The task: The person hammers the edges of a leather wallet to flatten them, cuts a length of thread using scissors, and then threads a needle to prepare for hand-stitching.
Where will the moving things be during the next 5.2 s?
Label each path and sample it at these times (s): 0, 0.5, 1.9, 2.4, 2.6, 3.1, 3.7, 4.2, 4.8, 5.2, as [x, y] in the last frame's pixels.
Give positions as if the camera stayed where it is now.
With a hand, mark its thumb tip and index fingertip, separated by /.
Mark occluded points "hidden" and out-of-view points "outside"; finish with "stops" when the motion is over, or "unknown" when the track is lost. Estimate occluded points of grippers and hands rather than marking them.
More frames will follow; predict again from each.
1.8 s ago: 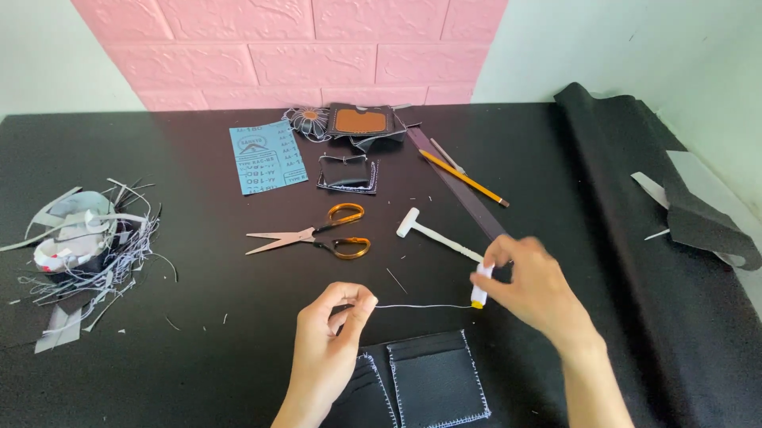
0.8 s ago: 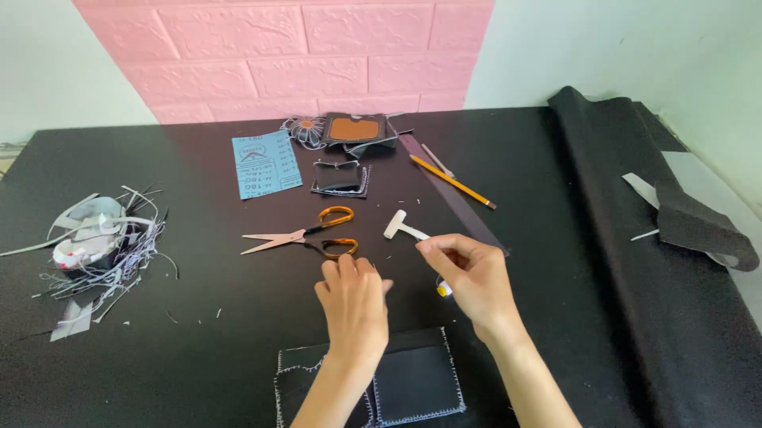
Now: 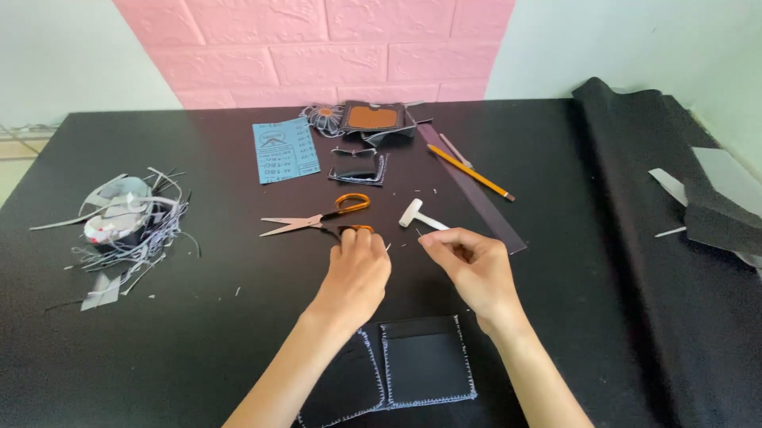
sewing needle: [388, 247] [366, 262] [345, 251] [345, 251] [345, 251] [346, 251] [347, 251] [346, 253] [360, 264] [365, 268]
length of white thread: hidden [382, 250] [381, 256] [379, 256] [379, 256] [379, 256] [380, 255] [381, 254] [379, 269] [376, 269]
left hand: [375, 264]/[373, 257] [371, 282]/[375, 274] [353, 266]/[359, 262] [352, 265]/[360, 261] [352, 265]/[360, 262] [354, 265]/[360, 262] [353, 267]/[361, 263] [354, 267]/[361, 263] [363, 283]/[373, 272] [366, 284]/[378, 276]
right hand: [425, 242]/[422, 243] [381, 257]/[377, 256] [389, 264]/[384, 261] [387, 264]/[382, 262] [387, 264]/[382, 263] [387, 264]/[382, 261] [387, 264]/[382, 261] [389, 263]/[384, 261] [386, 274]/[384, 265] [381, 278]/[381, 271]

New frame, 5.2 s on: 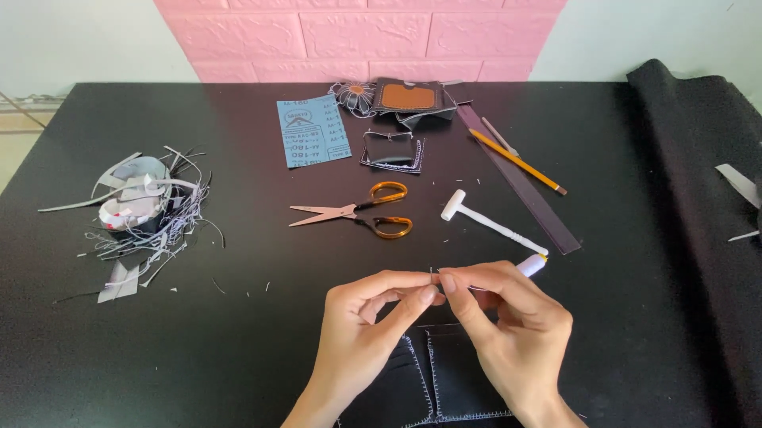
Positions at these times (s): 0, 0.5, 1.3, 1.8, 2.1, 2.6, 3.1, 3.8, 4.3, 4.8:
sewing needle: [432, 275] [434, 278] [433, 279] [433, 279] [431, 276] [428, 272] [420, 269] [434, 233] [457, 201] [494, 120]
length of white thread: [439, 275] [439, 279] [439, 280] [439, 279] [438, 276] [437, 271] [471, 262] [462, 261] [461, 245] [462, 205]
left hand: [432, 293]/[441, 282] [430, 293]/[440, 283] [430, 294]/[439, 281] [429, 293]/[436, 282] [424, 288]/[431, 280] [416, 282]/[427, 273] [407, 278]/[412, 274] [418, 238]/[420, 240] [440, 204]/[442, 212] [463, 124]/[457, 136]
right hand: [446, 285]/[444, 277] [443, 285]/[442, 281] [442, 287]/[440, 280] [441, 287]/[438, 276] [438, 283]/[435, 268] [446, 272]/[447, 261] [522, 254]/[519, 255] [496, 288]/[488, 291] [474, 288]/[471, 289] [458, 273]/[451, 272]

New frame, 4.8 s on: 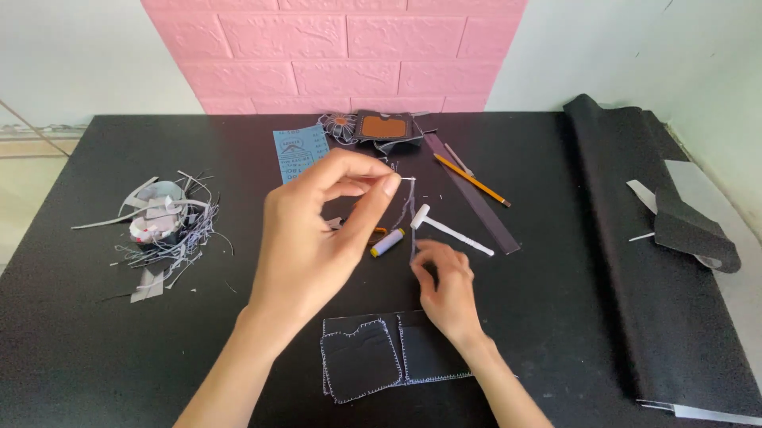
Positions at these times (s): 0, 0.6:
sewing needle: [406, 178] [261, 155]
length of white thread: [412, 218] [329, 203]
left hand: [389, 182]/[390, 185] [240, 159]/[244, 157]
right hand: [420, 268]/[414, 268] [387, 260]/[382, 257]

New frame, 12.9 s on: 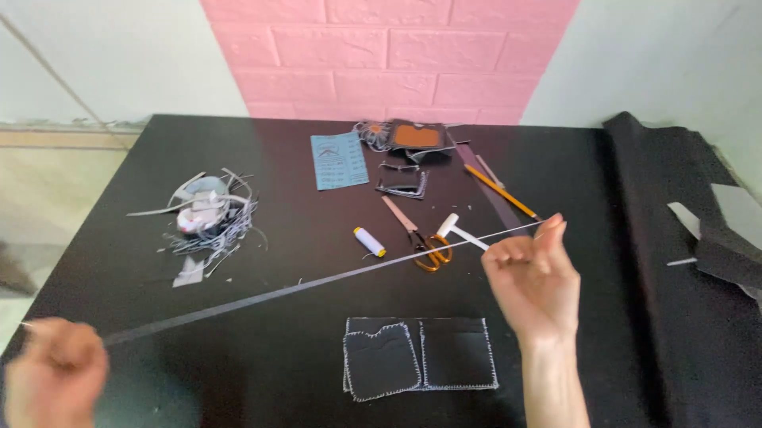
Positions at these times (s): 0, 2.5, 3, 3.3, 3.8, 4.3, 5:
sewing needle: [26, 325] hidden hidden [86, 221] [225, 211] hidden hidden
length of white thread: [321, 281] [245, 318] [272, 292] [332, 286] [442, 268] [558, 325] [569, 334]
left hand: [40, 327]/[38, 342] outside outside [105, 222]/[103, 227] [231, 223]/[229, 219] [444, 316]/[448, 303] [375, 372]/[374, 314]
right hand: [558, 224]/[554, 218] [443, 370]/[492, 376] [503, 308]/[534, 305] [525, 289]/[538, 281] [655, 264]/[657, 267] [443, 337]/[437, 313] [685, 243]/[673, 252]

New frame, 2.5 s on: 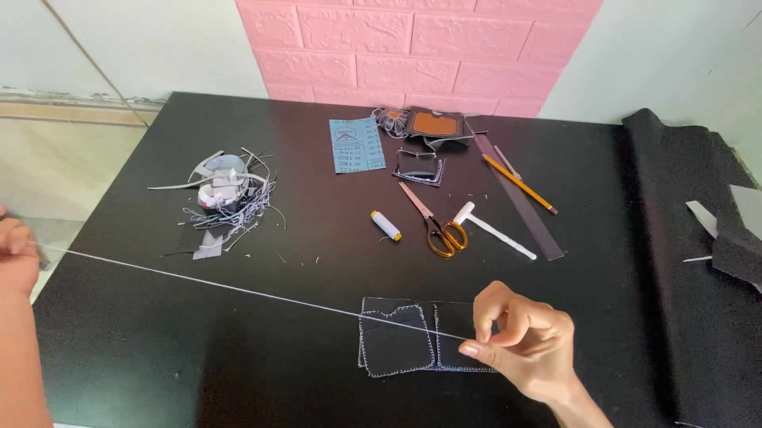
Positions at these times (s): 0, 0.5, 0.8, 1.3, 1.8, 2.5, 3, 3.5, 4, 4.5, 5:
sewing needle: hidden hidden [112, 192] [253, 185] hidden hidden [427, 295] [401, 303] [401, 301] [407, 299] [460, 219]
length of white thread: [262, 295] [289, 270] [348, 268] [458, 255] [581, 305] [580, 324] [543, 314] [539, 314] [541, 315] [543, 315] [555, 302]
black leather wallet body: [436, 335] [436, 335] [436, 335] [436, 335] [436, 335] [436, 335] [436, 335] [436, 335] [438, 338] [443, 338] [466, 280]
black stitched card pocket piece: [396, 341] [396, 341] [396, 341] [396, 341] [396, 341] [397, 335] [397, 334] [398, 338] [405, 336] [413, 333] [434, 286]
left hand: outside [10, 210]/[2, 225] [129, 195]/[128, 198] [259, 197]/[256, 193] [469, 293]/[472, 281] [385, 355]/[386, 299] [385, 346]/[352, 320] [394, 350]/[363, 329] [387, 332]/[375, 316] [411, 331]/[411, 329] [435, 279]/[445, 269]
right hand: [462, 348]/[510, 355] [519, 294]/[550, 292] [536, 280]/[551, 273] [667, 261]/[670, 264] [462, 316]/[457, 293] [703, 237]/[690, 246] [436, 306]/[426, 306] [411, 312]/[406, 299] [413, 310]/[407, 297] [420, 309]/[413, 294] [468, 235]/[462, 237]

